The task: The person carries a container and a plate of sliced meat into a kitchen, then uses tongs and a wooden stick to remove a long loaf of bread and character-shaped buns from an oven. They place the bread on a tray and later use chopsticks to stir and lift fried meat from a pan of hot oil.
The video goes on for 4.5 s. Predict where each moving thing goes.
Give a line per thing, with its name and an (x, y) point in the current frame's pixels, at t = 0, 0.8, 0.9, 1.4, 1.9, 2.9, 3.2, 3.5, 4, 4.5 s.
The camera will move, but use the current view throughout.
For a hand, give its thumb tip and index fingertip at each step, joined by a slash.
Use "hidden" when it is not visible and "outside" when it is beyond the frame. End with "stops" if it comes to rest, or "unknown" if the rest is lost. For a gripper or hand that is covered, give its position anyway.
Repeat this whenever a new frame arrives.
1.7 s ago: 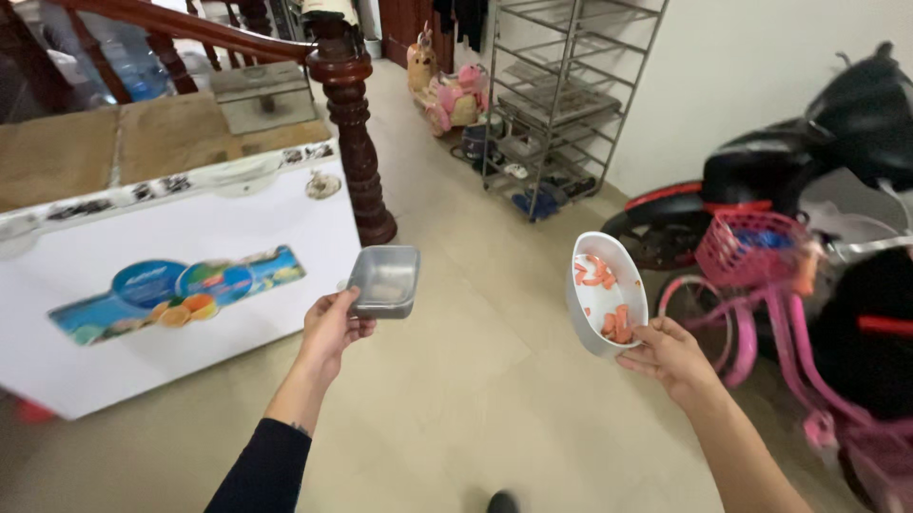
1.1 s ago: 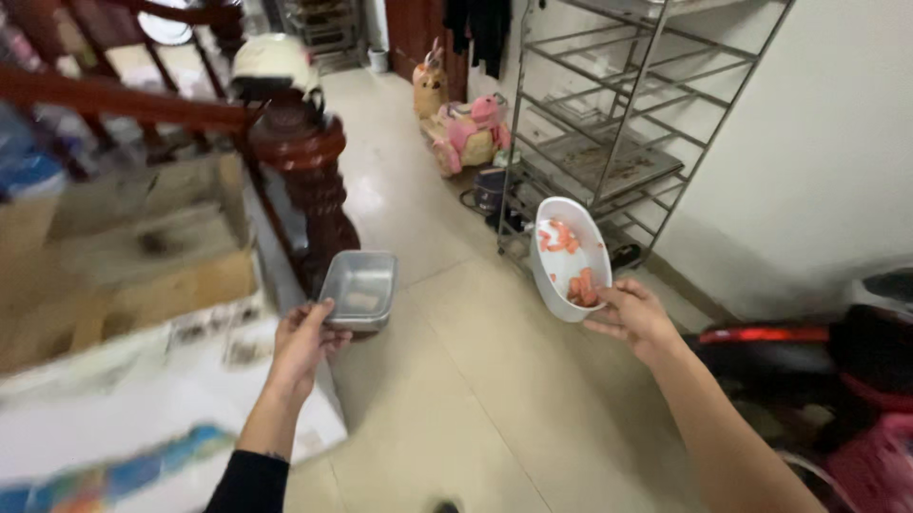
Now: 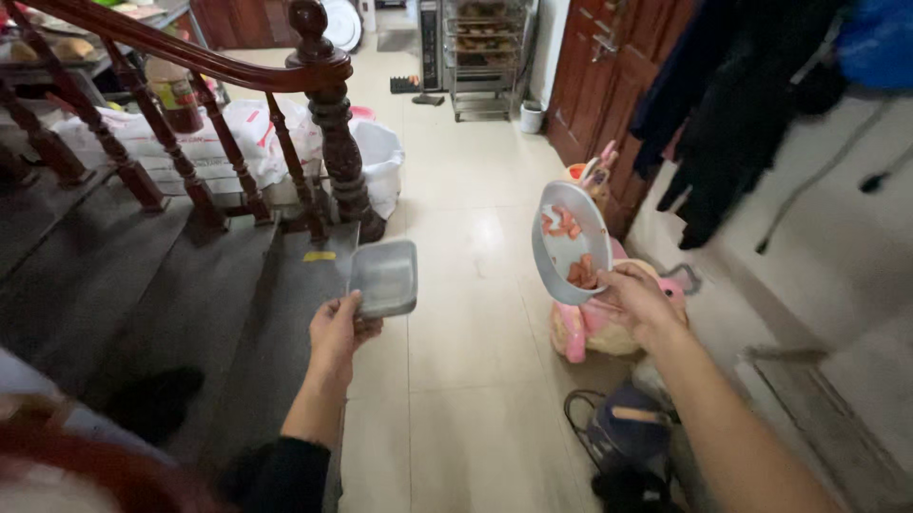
small square lidded container: (384, 278) (309, 90) (309, 76) (309, 6) outside outside outside outside outside outside
white oval dish of sliced meat: (572, 242) (455, 73) (441, 52) outside outside outside outside outside outside outside
left hand: (355, 291)/(359, 299) (289, 98)/(292, 110) (290, 85)/(293, 96) (294, 13)/(296, 24) outside outside outside outside outside outside
right hand: (600, 270)/(602, 270) (482, 101)/(485, 104) (468, 80)/(473, 83) (428, 4)/(431, 7) outside outside outside outside outside outside

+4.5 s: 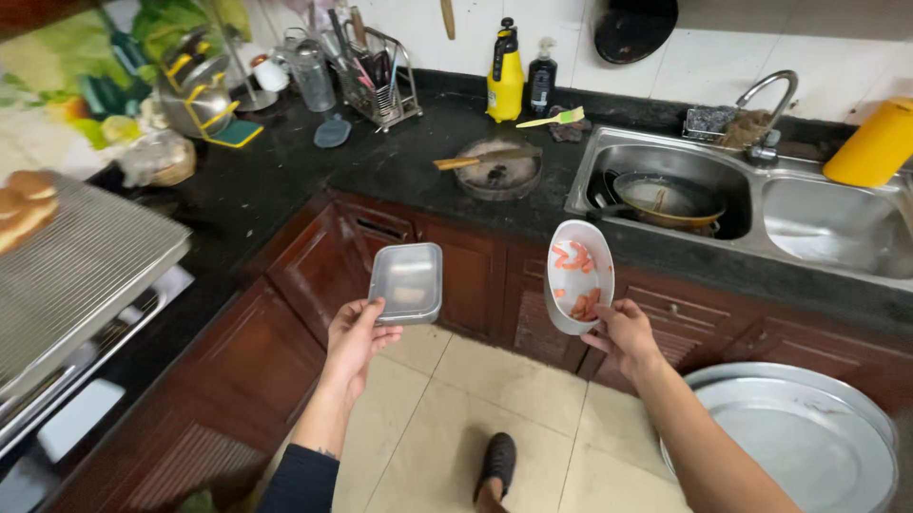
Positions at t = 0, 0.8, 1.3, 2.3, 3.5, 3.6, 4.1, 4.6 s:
small square lidded container: (407, 282) (443, 152) (401, 154) (402, 120) hidden hidden hidden hidden
white oval dish of sliced meat: (579, 276) (554, 206) (575, 177) hidden hidden hidden hidden hidden
left hand: (377, 301)/(377, 304) (423, 163)/(423, 169) (389, 165)/(385, 169) (328, 181)/(319, 179) unknown
right hand: (598, 307)/(605, 311) (561, 241)/(565, 247) (537, 166)/(539, 169) (385, 147)/(384, 151) outside unknown

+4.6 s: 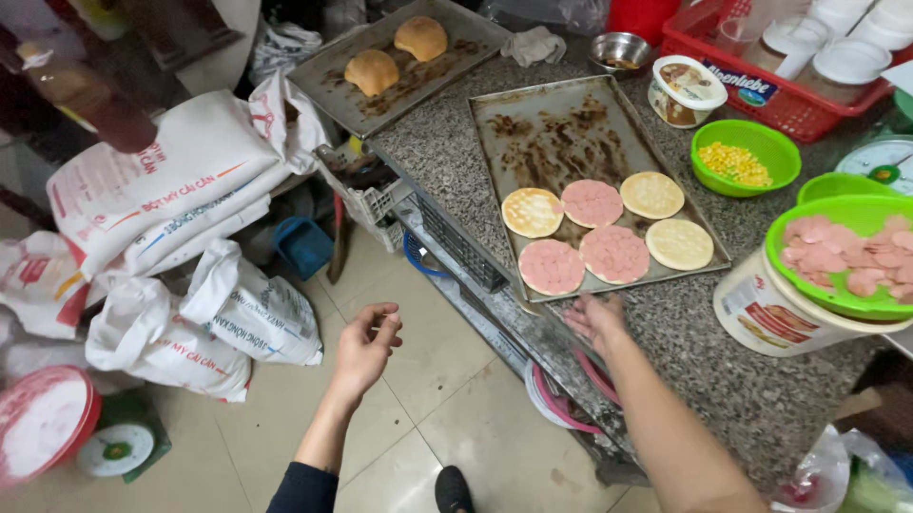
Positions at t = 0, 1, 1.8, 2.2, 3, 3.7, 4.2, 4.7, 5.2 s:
left hand: (395, 317)/(397, 309) (342, 323)/(343, 313) outside unknown
right hand: (585, 293)/(597, 288) (553, 246)/(556, 259) outside unknown

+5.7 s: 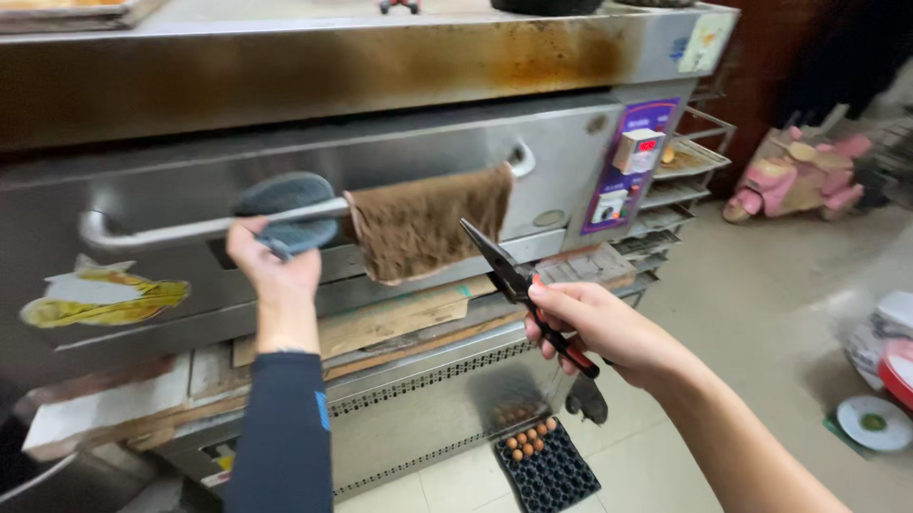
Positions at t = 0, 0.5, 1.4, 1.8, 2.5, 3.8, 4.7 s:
blue pot holder: (287, 212) (335, 363) (187, 486) (4, 414) outside (249, 215) (204, 64)
black and red long-nose pliers: (528, 292) (481, 331) (406, 270) (300, 234) (215, 220) (392, 155) outside
steel oven door with handle: (335, 225) (355, 287) (348, 288) (348, 288) (348, 288) (321, 196) (338, 190)
left hand: (257, 217)/(265, 188) (302, 346)/(311, 333) (143, 505)/(146, 469) outside outside (235, 201)/(239, 193) (170, 73)/(170, 46)
right hand: (538, 290)/(540, 326) (493, 301)/(513, 344) (396, 241)/(416, 273) (292, 213)/(312, 235) (222, 202)/(240, 222) (451, 160)/(447, 191) (425, 40)/(417, 70)

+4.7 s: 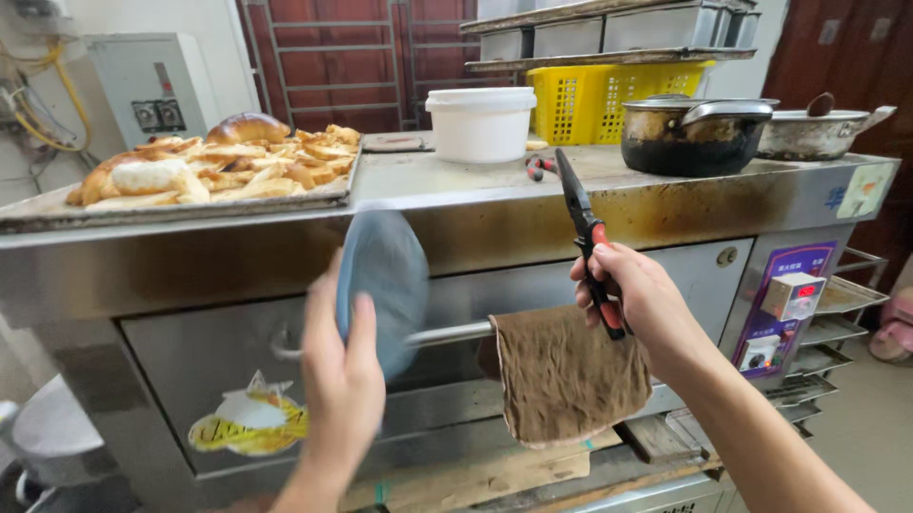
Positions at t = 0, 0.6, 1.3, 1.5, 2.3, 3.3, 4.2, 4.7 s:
blue pot holder: (382, 289) (333, 86) stops
black and red long-nose pliers: (591, 239) (731, 298) hidden hidden hidden hidden hidden hidden
left hand: (357, 307)/(354, 277) (627, 208)/(604, 164) unknown
right hand: (602, 253)/(590, 279) (739, 319)/(712, 352) unknown

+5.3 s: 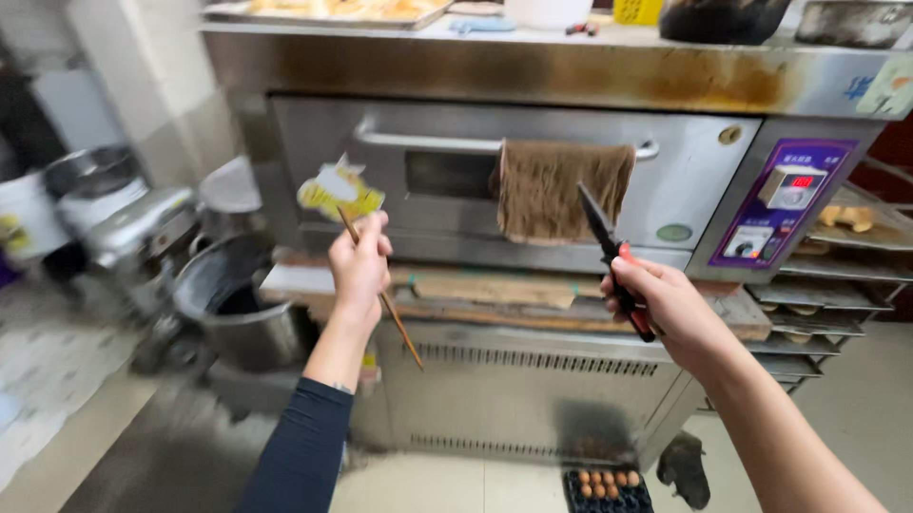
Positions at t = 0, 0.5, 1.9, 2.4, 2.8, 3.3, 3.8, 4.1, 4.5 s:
black and red long-nose pliers: (616, 259) (624, 230) (503, 237) (451, 219) (406, 190) (419, 177) (455, 237) (461, 293) (541, 270)
steel oven door with handle: (506, 174) (478, 190) (457, 261) stops
wooden chopstick: (382, 291) (468, 186) (342, 306) (219, 271) (130, 121) (166, 115) (235, 139) (326, 142) (511, 220)
baking tray with long bread loaf: hidden hidden (373, 144) (373, 144) (373, 144) (364, 127) (366, 155) (359, 182) (364, 195)
left hand: (376, 217)/(386, 224) (445, 149)/(451, 152) (352, 313)/(360, 321) (199, 256)/(185, 227) (152, 160)/(156, 142) (198, 159)/(203, 158) (252, 188)/(254, 181) (325, 236)/(322, 218) (523, 295)/(513, 294)
right hand: (619, 264)/(611, 290) (625, 231)/(614, 255) (507, 222)/(508, 254) (446, 202)/(454, 220) (402, 173)/(410, 188) (412, 167)/(422, 181) (445, 224)/(462, 244) (450, 276)/(473, 303) (542, 260)/(554, 304)

